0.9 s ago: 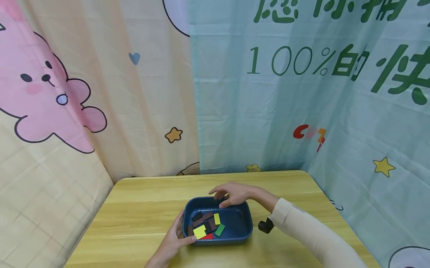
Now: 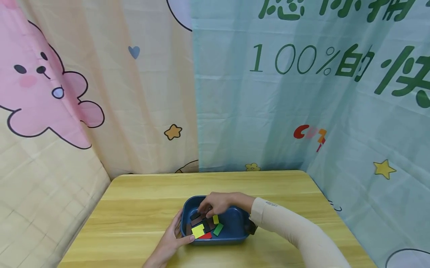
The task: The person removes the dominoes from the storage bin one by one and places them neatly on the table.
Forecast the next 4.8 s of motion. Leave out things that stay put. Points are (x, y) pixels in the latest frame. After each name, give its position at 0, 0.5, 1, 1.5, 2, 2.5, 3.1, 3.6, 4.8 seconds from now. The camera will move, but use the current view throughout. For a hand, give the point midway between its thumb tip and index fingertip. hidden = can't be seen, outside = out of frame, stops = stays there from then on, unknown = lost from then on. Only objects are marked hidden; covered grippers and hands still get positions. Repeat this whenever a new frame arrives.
brown domino: (206, 214) (206, 215) (206, 216) (206, 213) (209, 208) (213, 203) (224, 197) (233, 194) (258, 196)
right hand: (200, 216) (199, 217) (201, 220) (202, 219) (207, 211) (209, 205) (222, 199) (231, 195) (257, 196)

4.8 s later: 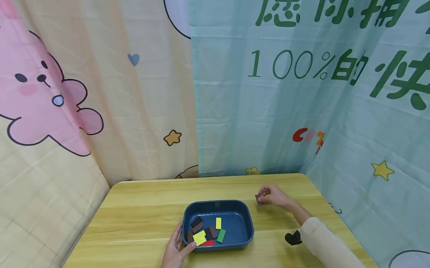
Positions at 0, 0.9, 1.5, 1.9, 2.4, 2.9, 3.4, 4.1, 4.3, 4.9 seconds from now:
brown domino: (259, 199) (261, 209) stops
right hand: (258, 199) (261, 208) (253, 199) (242, 197) (227, 200) (213, 207) (208, 221) (208, 230) (208, 230) (209, 224)

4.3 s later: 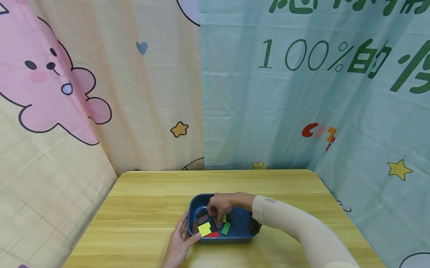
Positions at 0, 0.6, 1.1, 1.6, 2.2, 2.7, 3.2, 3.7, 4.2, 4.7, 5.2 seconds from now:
brown domino: (218, 223) (218, 218) (219, 212) (226, 203) (239, 196) (251, 192) (265, 192) (276, 199) (277, 203) stops
right hand: (213, 223) (214, 218) (215, 212) (221, 204) (233, 194) (246, 190) (260, 189) (271, 197) stops

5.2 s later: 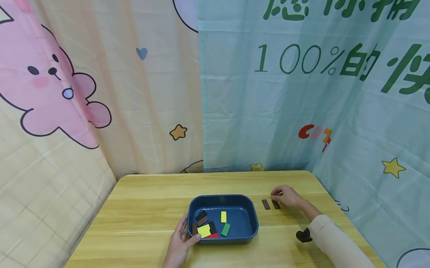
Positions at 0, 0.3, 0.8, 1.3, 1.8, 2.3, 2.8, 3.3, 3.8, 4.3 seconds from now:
right hand: (271, 198) (269, 196) (260, 193) (249, 190) (238, 191) (223, 195) (216, 202) (215, 222) (217, 229) (218, 232)

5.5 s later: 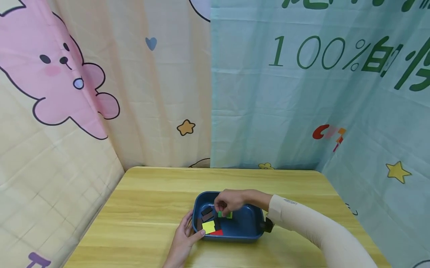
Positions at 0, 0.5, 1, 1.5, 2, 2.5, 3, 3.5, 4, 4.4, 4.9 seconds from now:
green domino: (224, 214) (227, 206) (235, 203) (246, 199) (260, 195) (272, 195) (285, 196) (292, 202) (295, 205) stops
right hand: (218, 216) (223, 207) (230, 202) (242, 197) (256, 193) (269, 192) (282, 193) (291, 200) (293, 203) (293, 204) (289, 198)

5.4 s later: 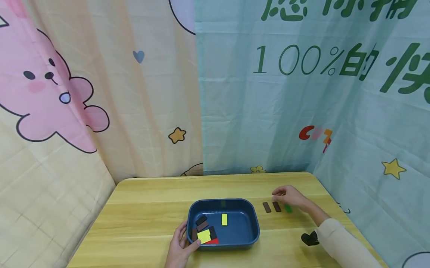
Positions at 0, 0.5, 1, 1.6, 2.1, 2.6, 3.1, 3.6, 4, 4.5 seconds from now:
yellow domino: (224, 220) (224, 220) (224, 220) (224, 220) (224, 220) (224, 220) (222, 219) (222, 221) (224, 218) (225, 211)
right hand: (272, 198) (257, 197) (244, 198) (228, 205) (217, 213) (219, 222) (220, 226) (220, 227) (218, 223) (219, 213)

